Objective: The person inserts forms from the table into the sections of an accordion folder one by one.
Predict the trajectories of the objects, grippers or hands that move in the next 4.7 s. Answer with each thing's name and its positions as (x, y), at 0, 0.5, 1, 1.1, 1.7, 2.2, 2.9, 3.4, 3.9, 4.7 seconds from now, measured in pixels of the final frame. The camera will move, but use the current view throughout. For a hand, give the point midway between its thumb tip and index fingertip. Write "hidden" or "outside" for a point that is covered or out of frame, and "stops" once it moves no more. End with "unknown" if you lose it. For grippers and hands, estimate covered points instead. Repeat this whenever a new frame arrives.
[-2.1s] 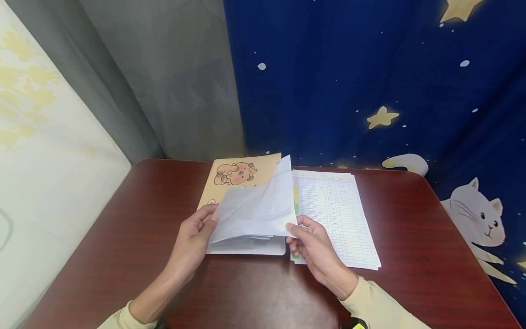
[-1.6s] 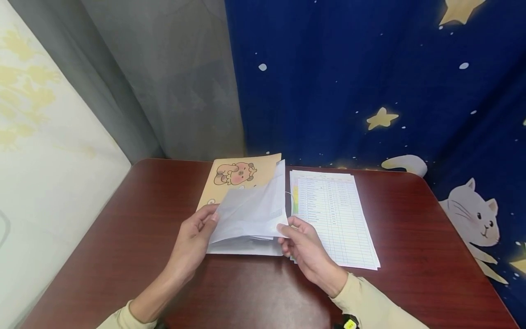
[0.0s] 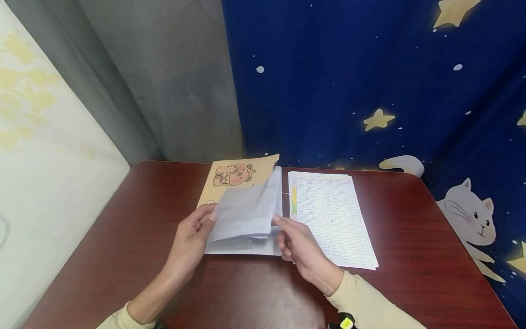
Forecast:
right hand: (267, 223) (303, 224) (320, 242) (323, 243) (347, 241) (362, 242) (366, 247) (369, 247) (370, 251) (370, 243)

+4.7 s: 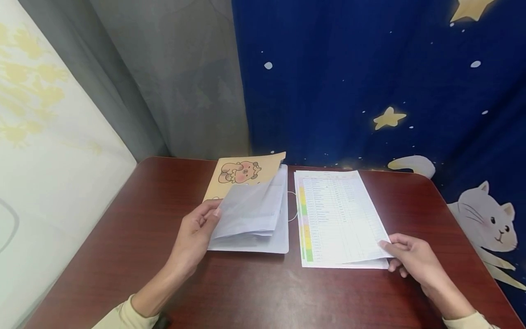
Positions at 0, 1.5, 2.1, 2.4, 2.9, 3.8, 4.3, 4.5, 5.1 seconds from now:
printed paper form: (339, 216) (328, 203) (320, 204) (315, 202) (307, 202) (290, 199) (291, 198) (289, 199) (285, 201)
right hand: (377, 245) (365, 241) (353, 238) (347, 236) (339, 234) (320, 227) (321, 227) (319, 228) (314, 229)

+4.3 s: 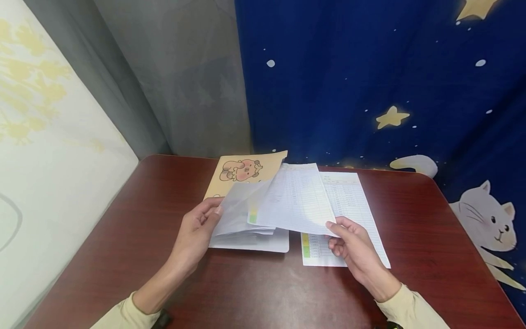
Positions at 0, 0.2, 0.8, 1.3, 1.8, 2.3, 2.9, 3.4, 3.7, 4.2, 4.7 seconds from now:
printed paper form: (293, 197) (291, 198) (287, 200) (274, 201) (266, 201) (260, 202) (253, 204) (251, 206) (250, 206) (251, 206) hidden
right hand: (322, 226) (321, 227) (316, 228) (302, 226) (293, 224) (282, 225) (272, 223) (267, 226) (265, 226) (267, 225) (283, 232)

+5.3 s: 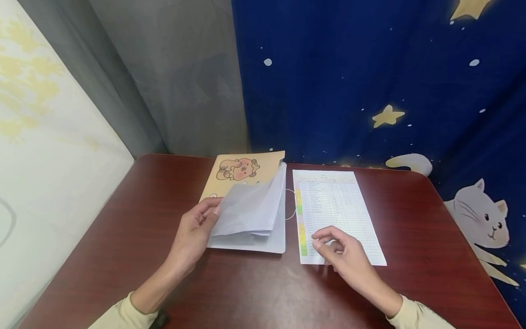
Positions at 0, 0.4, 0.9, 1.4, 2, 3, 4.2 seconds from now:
right hand: (309, 242) (331, 242) (361, 242) (369, 250) stops

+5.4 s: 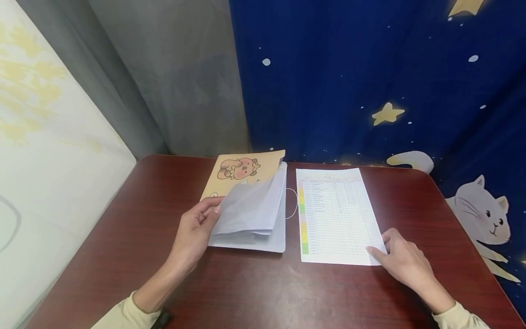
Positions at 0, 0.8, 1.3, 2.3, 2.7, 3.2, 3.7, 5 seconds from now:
printed paper form: (338, 214) (338, 212) (340, 208) (330, 205) (325, 206) stops
right hand: (373, 247) (373, 247) (369, 244) (363, 238) (359, 239) (358, 242) stops

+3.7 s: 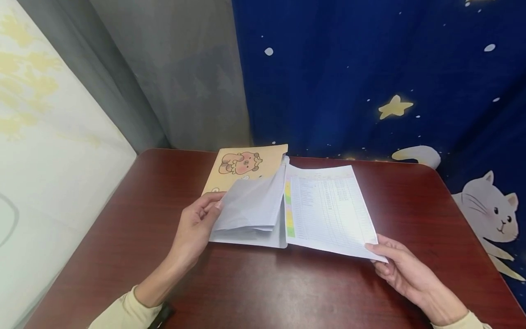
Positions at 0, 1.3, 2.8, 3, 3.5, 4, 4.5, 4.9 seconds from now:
printed paper form: (329, 207) (330, 207) (319, 196) (318, 196) (312, 194) (307, 191) (300, 190) (296, 190)
right hand: (362, 245) (364, 242) (349, 230) (349, 230) (343, 227) (336, 223) (328, 223) (324, 224)

